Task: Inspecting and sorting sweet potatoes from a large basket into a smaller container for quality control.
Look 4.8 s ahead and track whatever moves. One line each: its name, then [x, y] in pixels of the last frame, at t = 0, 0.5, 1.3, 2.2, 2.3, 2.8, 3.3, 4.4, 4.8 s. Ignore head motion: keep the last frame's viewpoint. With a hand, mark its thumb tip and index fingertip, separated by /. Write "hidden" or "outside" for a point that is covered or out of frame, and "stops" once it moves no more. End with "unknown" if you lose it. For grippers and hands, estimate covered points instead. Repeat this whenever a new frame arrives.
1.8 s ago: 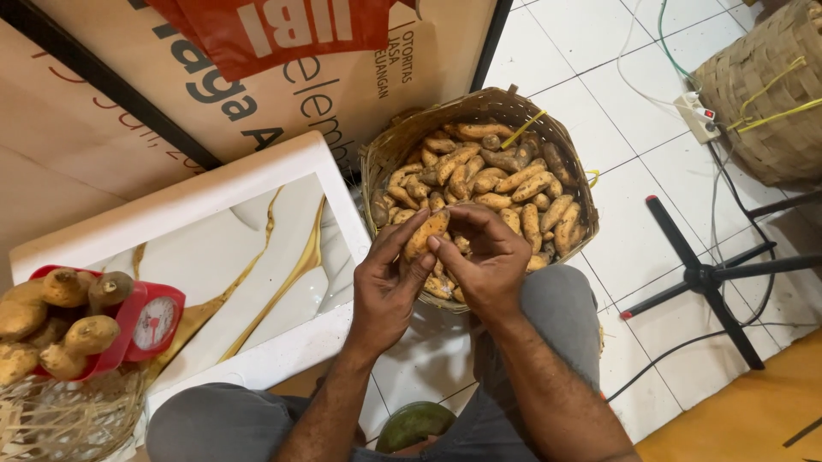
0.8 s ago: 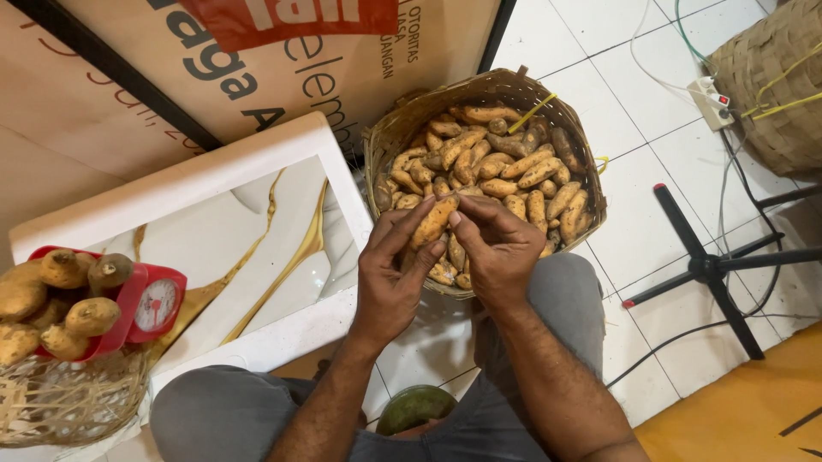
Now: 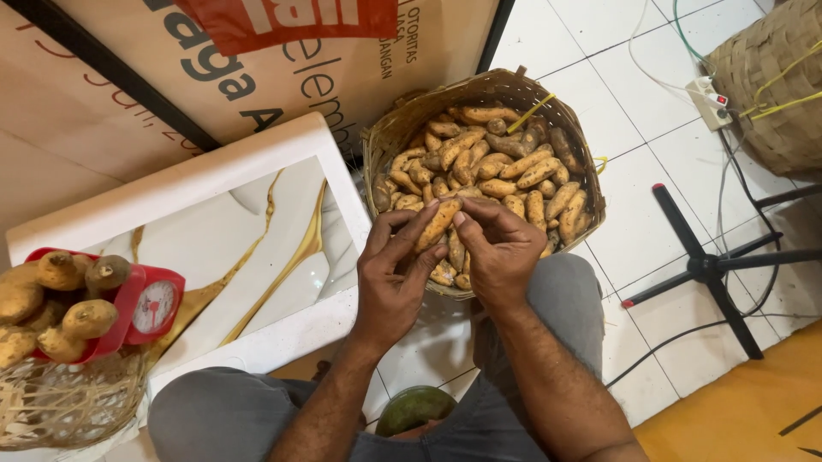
right hand: [456, 214]/[463, 202] [452, 216]/[461, 203] [447, 220]/[459, 199] [439, 223]/[454, 200] [442, 217]/[454, 199] [452, 214]/[460, 188] [446, 218]/[452, 200] [468, 200]/[467, 196] [434, 215]/[434, 214]

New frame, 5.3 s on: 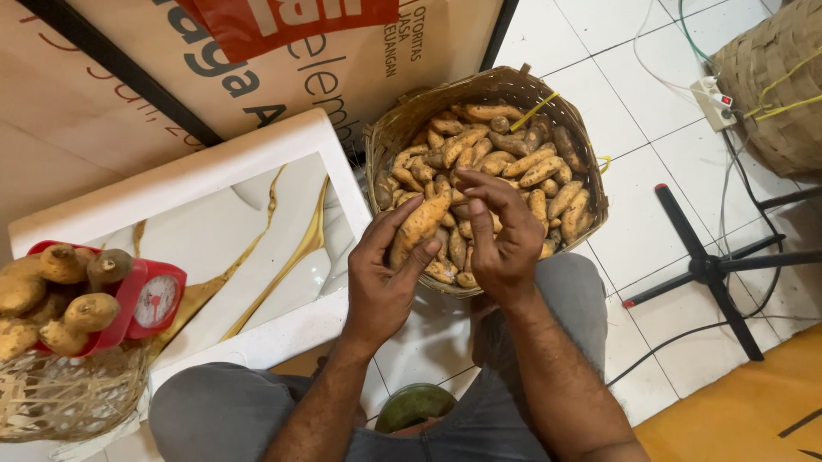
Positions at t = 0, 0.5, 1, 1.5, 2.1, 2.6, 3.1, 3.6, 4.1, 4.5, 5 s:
left hand: [440, 243]/[422, 195] [430, 236]/[415, 192] [430, 237]/[411, 189] [434, 241]/[414, 193] [431, 241]/[410, 193] [435, 242]/[414, 193] [416, 237]/[416, 205] [433, 247]/[419, 204] [434, 251]/[412, 204] stops
right hand: [481, 195]/[466, 195] [445, 213]/[442, 208] [435, 220]/[432, 229] [446, 210]/[450, 219] [431, 223]/[430, 225] [433, 223]/[430, 222] [432, 224]/[436, 213] [436, 233]/[436, 226] stops

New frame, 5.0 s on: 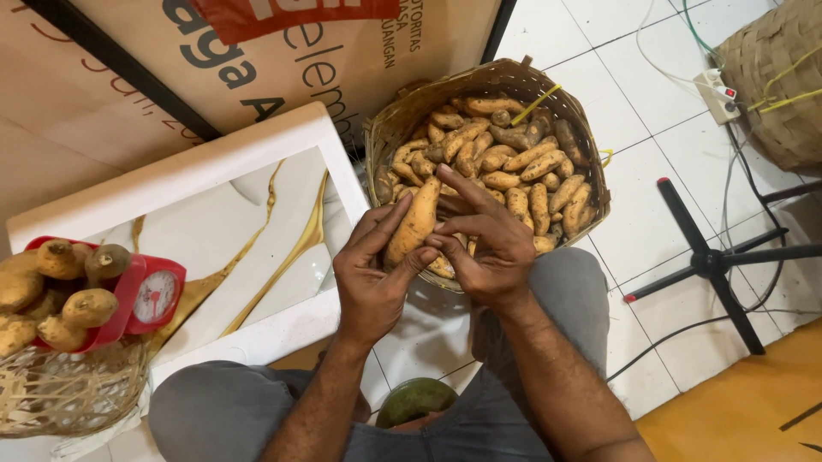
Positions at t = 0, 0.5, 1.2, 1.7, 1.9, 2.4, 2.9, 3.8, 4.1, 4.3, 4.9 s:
elongated orange-brown sweet potato: [415, 223] [414, 225] [416, 217] [410, 218] [409, 217] [419, 222] [423, 225] [433, 232] stops
left hand: [438, 250]/[408, 196] [439, 252]/[409, 198] [412, 234]/[407, 196] [420, 239]/[404, 193] [421, 237]/[403, 192] [435, 245]/[413, 198] [445, 251]/[419, 201] [453, 260]/[435, 211] stops
right hand: [431, 229]/[434, 223] [428, 232]/[430, 215] [427, 231]/[431, 214] [428, 232]/[420, 227] [428, 227]/[423, 229] [445, 218]/[452, 218] [442, 216]/[456, 205] [469, 205]/[470, 202] [470, 205]/[471, 203] [471, 204]/[471, 204] [461, 206]/[470, 195]

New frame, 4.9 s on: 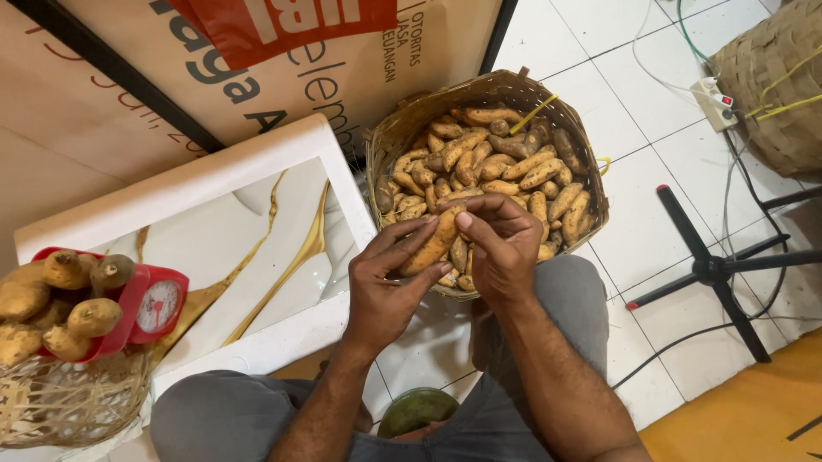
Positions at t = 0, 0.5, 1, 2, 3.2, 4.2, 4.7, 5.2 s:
left hand: [452, 267]/[436, 218] [455, 271]/[439, 220] [454, 268]/[433, 215] [447, 262]/[431, 216] [449, 261]/[427, 212] [442, 258]/[419, 212] [445, 257]/[418, 226] [459, 259]/[443, 231]
right hand: [457, 214]/[465, 204] [455, 210]/[462, 203] [452, 213]/[459, 202] [450, 211]/[455, 209] [453, 214]/[465, 226] [419, 233]/[433, 214] [424, 235]/[452, 181] [461, 203]/[462, 190]

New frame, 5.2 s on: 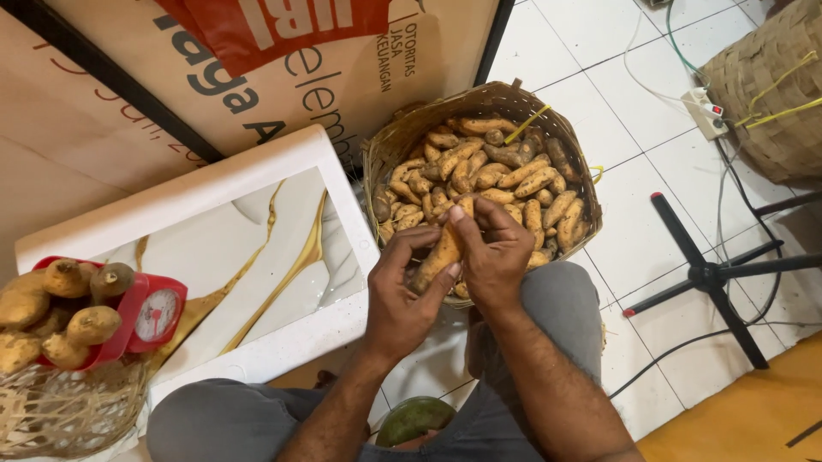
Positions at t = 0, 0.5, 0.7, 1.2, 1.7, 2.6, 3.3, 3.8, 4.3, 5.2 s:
elongated orange-brown sweet potato: [441, 252] [449, 238] [443, 236] [436, 226] [430, 236] [429, 240] [442, 239] [434, 241] [447, 240] [444, 234]
left hand: [455, 263]/[439, 236] [458, 244]/[464, 228] [442, 224]/[458, 228] [430, 224]/[442, 200] [436, 217]/[429, 203] [434, 230]/[430, 194] [421, 213]/[444, 188] [423, 214]/[439, 193] [469, 247]/[457, 193] [454, 232]/[445, 189]
right hand: [456, 208]/[457, 196] [467, 206]/[449, 194] [459, 222]/[450, 190] [443, 233]/[441, 184] [447, 240]/[439, 198] [440, 240]/[421, 199] [462, 213]/[430, 234] [439, 241]/[423, 197] [470, 211]/[437, 214] [465, 207]/[445, 218]

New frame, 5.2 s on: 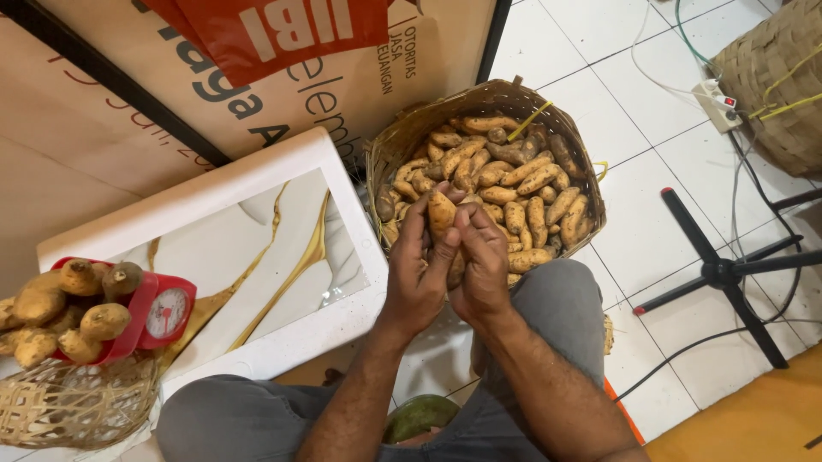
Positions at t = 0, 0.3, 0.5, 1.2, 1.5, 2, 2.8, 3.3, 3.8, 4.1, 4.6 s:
left hand: [453, 232]/[445, 189] [449, 220]/[443, 191] [445, 214]/[444, 190] [458, 243]/[452, 190] [440, 209]/[434, 180] [427, 214]/[432, 178] [428, 207]/[451, 207] [442, 223]/[451, 174] [426, 209]/[443, 183] [451, 217]/[447, 185] [434, 229]/[444, 177]
right hand: [466, 207]/[447, 218] [467, 216]/[443, 223] [463, 213]/[436, 217] [492, 205]/[429, 225] [454, 223]/[429, 234] [444, 228]/[421, 254] [446, 237]/[432, 286] [465, 232]/[430, 220] [457, 234]/[435, 213] [460, 231]/[434, 215] [455, 238]/[436, 224]

